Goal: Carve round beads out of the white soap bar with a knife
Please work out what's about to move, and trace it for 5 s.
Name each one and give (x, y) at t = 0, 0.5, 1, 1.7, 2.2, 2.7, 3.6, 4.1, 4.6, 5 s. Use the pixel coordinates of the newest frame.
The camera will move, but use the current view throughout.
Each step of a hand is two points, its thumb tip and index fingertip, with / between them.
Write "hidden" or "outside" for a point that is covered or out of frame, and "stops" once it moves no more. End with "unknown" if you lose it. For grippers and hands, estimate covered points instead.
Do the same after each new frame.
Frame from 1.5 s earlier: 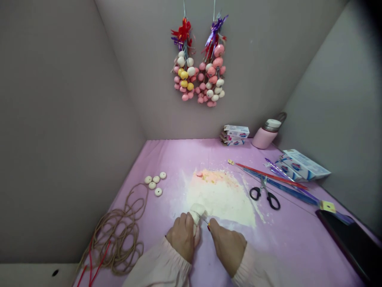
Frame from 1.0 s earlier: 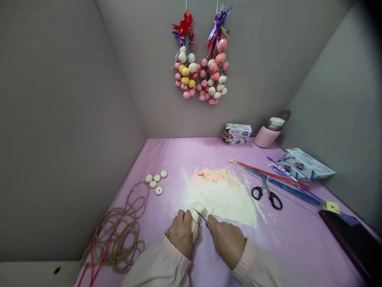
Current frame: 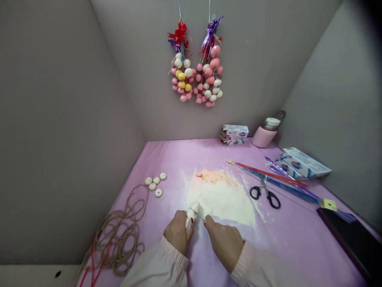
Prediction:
left hand: (189, 220)/(189, 220) (189, 217)/(187, 215) (188, 216)/(186, 212) (186, 215)/(184, 209) (189, 219)/(184, 207) (189, 218)/(185, 209) stops

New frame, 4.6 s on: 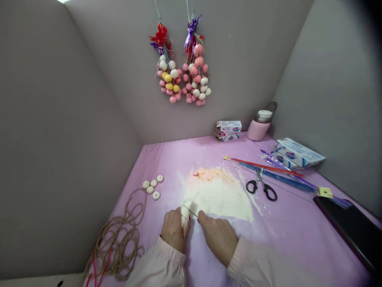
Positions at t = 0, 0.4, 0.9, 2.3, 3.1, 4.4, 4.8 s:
white soap bar: (186, 210) (186, 212) (182, 212) (193, 226) (195, 227) stops
small carving knife: (196, 216) (197, 217) (203, 217) (209, 228) (208, 226) (212, 230) (212, 231)
left hand: (186, 218)/(183, 210) (186, 218)/(183, 210) (183, 219)/(182, 213) (196, 232)/(192, 234) (198, 233)/(193, 235) stops
right hand: (203, 220)/(202, 222) (207, 222)/(203, 223) (209, 221)/(210, 222) (220, 233)/(217, 235) (214, 231)/(214, 232) (220, 235)/(221, 237) (219, 235)/(218, 237)

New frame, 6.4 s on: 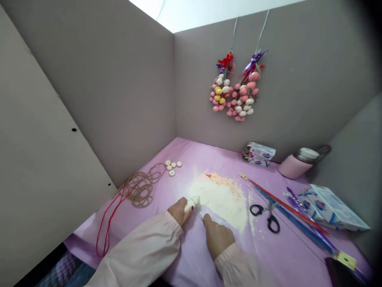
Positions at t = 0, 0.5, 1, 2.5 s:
white soap bar: (191, 204) (194, 212) stops
left hand: (189, 207)/(187, 206) (195, 218)/(191, 211) (197, 218)/(194, 210) (194, 218)/(196, 213)

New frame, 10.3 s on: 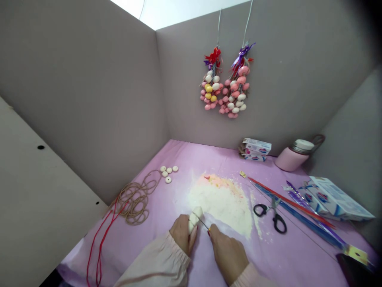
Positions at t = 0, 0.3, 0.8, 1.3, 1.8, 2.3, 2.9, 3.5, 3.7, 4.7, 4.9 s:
small carving knife: (207, 228) (206, 225) (200, 221) (211, 230) (205, 224) (206, 226) (207, 226) (207, 225) (207, 226) (204, 225) (208, 227)
right hand: (212, 234)/(212, 237) (212, 231)/(210, 233) (209, 227)/(204, 224) (217, 236)/(215, 239) (211, 230)/(209, 230) (213, 232)/(210, 234) (212, 231)/(211, 235) (212, 232)/(210, 232) (213, 233)/(210, 234) (217, 235)/(209, 234) (215, 233)/(212, 234)

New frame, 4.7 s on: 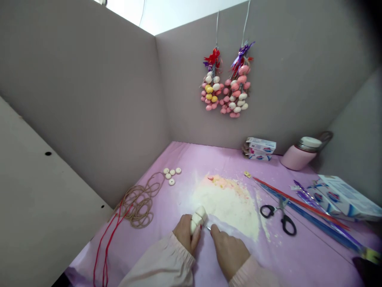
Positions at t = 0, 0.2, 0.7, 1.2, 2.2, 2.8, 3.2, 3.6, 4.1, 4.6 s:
white soap bar: (198, 218) (197, 218) (196, 218) (198, 219) (202, 223) (207, 226) (207, 226) (205, 227) (207, 227) (204, 225)
small carving knife: (209, 228) (213, 230) (210, 228) (214, 231) (216, 233) (218, 237) (219, 236) (219, 240) (218, 235) (216, 233)
left hand: (199, 226)/(196, 223) (199, 225)/(195, 224) (198, 224)/(195, 223) (199, 226)/(197, 223) (202, 231)/(200, 226) (204, 235)/(202, 231) (204, 235)/(202, 231) (203, 234)/(201, 233) stops
right hand: (222, 238)/(215, 237) (221, 236)/(218, 238) (218, 235)/(214, 236) (219, 235)/(219, 238) (221, 239)/(223, 243) (227, 246)/(223, 246) (226, 243)/(223, 245) (230, 248)/(224, 248) (225, 242)/(223, 244) (224, 239)/(220, 241)

